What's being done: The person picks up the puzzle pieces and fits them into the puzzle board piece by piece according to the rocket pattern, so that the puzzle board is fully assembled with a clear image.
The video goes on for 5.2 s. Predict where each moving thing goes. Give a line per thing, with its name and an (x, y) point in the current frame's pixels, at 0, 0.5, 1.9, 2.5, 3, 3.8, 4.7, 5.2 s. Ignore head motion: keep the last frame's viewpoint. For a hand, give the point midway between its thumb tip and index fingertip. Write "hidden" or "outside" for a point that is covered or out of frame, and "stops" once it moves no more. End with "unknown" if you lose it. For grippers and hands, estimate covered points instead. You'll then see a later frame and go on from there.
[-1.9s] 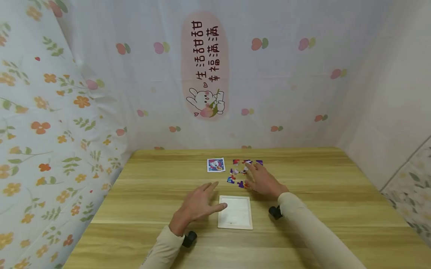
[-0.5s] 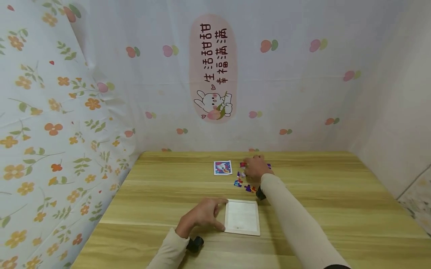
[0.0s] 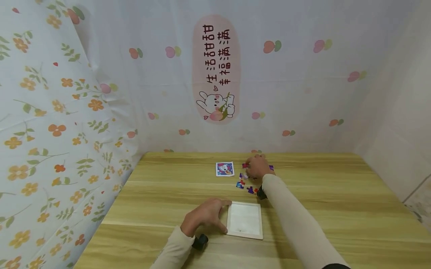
red and pink corner puzzle piece: (245, 166) (246, 165) (250, 176) (248, 189) (242, 202) (236, 208) stops
right hand: (249, 167) (248, 166) (256, 175) (253, 185) (247, 198) (241, 204) stops

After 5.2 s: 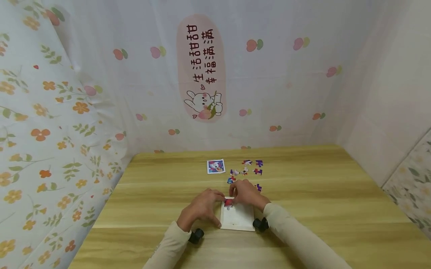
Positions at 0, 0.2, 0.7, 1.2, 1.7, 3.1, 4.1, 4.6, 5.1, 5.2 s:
white and purple edge puzzle piece: (247, 162) (247, 162) (247, 162) (247, 162) (247, 163) (247, 162) (247, 177) (244, 188) (242, 197) (240, 199)
right hand: (232, 201) (233, 201) (232, 201) (242, 182) (247, 165) (253, 160) (253, 175) (251, 185) (248, 194) (247, 195)

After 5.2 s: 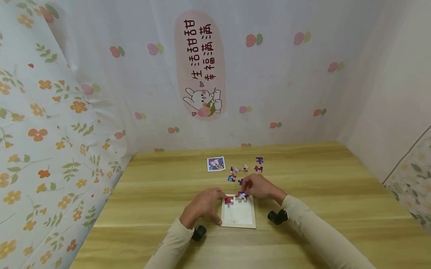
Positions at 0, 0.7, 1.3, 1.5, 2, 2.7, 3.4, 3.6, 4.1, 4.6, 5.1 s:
right hand: (247, 193) (243, 196) (241, 197) (241, 198) (241, 201) (241, 202) (242, 200) (243, 197) (252, 179) (261, 162) (263, 160)

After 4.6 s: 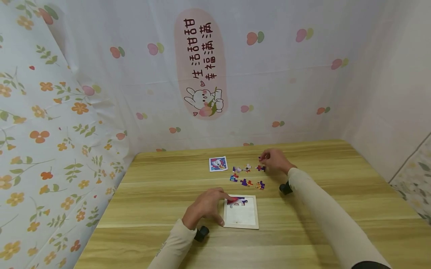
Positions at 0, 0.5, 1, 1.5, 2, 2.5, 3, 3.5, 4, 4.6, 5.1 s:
purple corner puzzle piece: (262, 159) (262, 159) (262, 158) (264, 160) (264, 167) (261, 176) (258, 186) (254, 195) (253, 200) (250, 202) (249, 202)
right hand: (264, 161) (266, 159) (265, 159) (270, 157) (270, 164) (266, 173) (262, 183) (259, 192) (257, 196) (254, 197) (253, 198)

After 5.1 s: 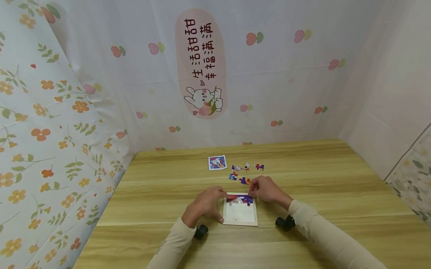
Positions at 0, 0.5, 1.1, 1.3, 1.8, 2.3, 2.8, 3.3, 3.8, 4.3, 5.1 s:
white and lavender puzzle piece: (236, 168) (236, 168) (236, 168) (236, 168) (236, 168) (237, 167) (237, 168) (238, 171) (238, 181) (236, 196) (231, 206)
right hand: (253, 196) (251, 200) (249, 181) (245, 176) (240, 168) (242, 168) (243, 167) (244, 169) (245, 180) (241, 193) (237, 204)

